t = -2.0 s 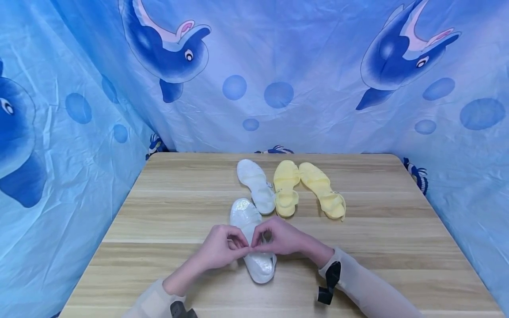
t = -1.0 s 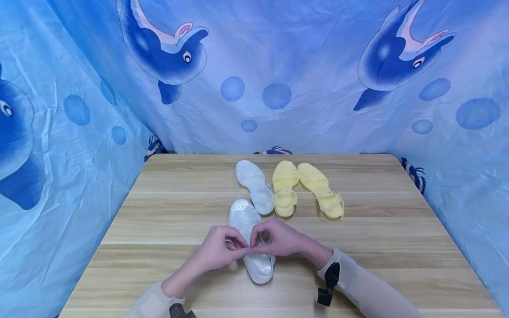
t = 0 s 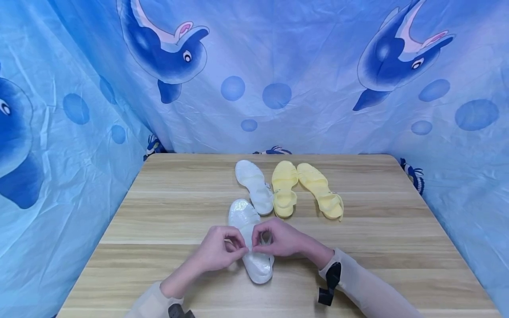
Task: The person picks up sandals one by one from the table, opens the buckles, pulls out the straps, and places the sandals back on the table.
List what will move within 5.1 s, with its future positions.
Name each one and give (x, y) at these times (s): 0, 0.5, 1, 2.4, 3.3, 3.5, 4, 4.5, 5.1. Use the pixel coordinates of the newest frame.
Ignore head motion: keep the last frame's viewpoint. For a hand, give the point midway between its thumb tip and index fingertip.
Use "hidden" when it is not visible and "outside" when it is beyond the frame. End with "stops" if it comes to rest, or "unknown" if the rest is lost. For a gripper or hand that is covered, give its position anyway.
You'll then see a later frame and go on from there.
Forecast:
white sandal: (251, 240) (250, 241) (243, 231) (213, 193) stops
white sandal: (254, 186) (254, 186) (254, 186) (256, 187) (261, 236) (263, 242) stops
left hand: (242, 253) (233, 204) (226, 196) (239, 172) (244, 213) (246, 223) (276, 246) (272, 250) (271, 249)
right hand: (248, 252) (249, 251) (236, 255) (261, 203) (272, 257) (278, 261) (274, 256) (275, 253) (273, 251)

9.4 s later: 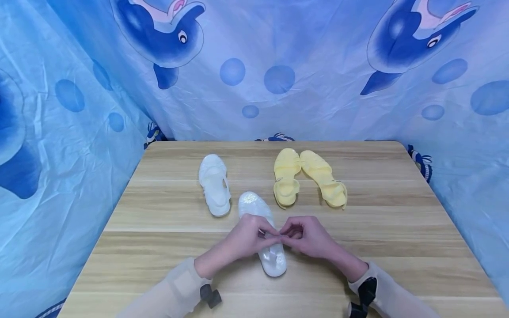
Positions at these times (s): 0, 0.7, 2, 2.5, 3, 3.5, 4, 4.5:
left hand: (275, 240) (273, 238) (272, 238) (265, 230) (269, 238) (266, 238) (270, 238) (272, 237)
right hand: (275, 241) (275, 241) (277, 242) (288, 224) (276, 235) (274, 239) stops

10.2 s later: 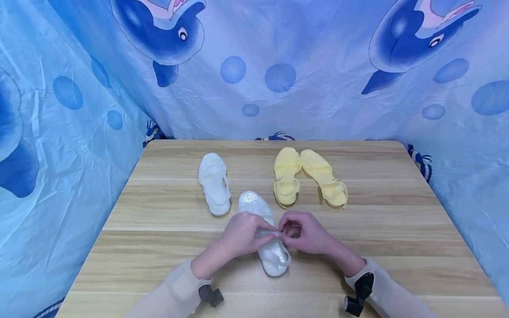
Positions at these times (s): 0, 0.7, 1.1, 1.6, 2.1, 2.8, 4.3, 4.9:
white sandal: (264, 232) (264, 232) (264, 232) (265, 232) (265, 231) (264, 223) (253, 178) (253, 178)
yellow sandal: (286, 177) (286, 177) (286, 177) (286, 177) (286, 177) (286, 177) (288, 177) (295, 187)
left hand: (273, 235) (271, 235) (269, 235) (272, 236) (265, 228) (254, 186) (284, 152) (291, 163)
right hand: (275, 238) (274, 238) (275, 238) (276, 238) (277, 236) (263, 244) (278, 192) (284, 206)

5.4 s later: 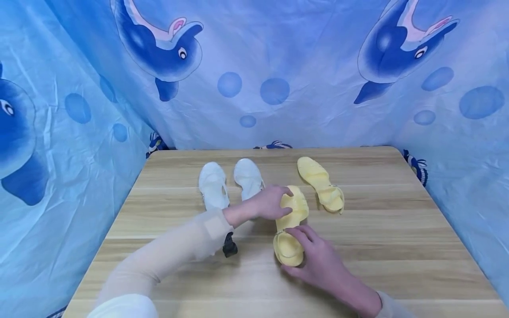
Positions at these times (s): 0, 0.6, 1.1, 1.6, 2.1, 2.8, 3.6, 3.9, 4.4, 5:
left hand: (288, 203) (276, 233) (279, 241) stops
right hand: (280, 252) (281, 241) (283, 239) (283, 240) (284, 240) (286, 239) (283, 237) stops

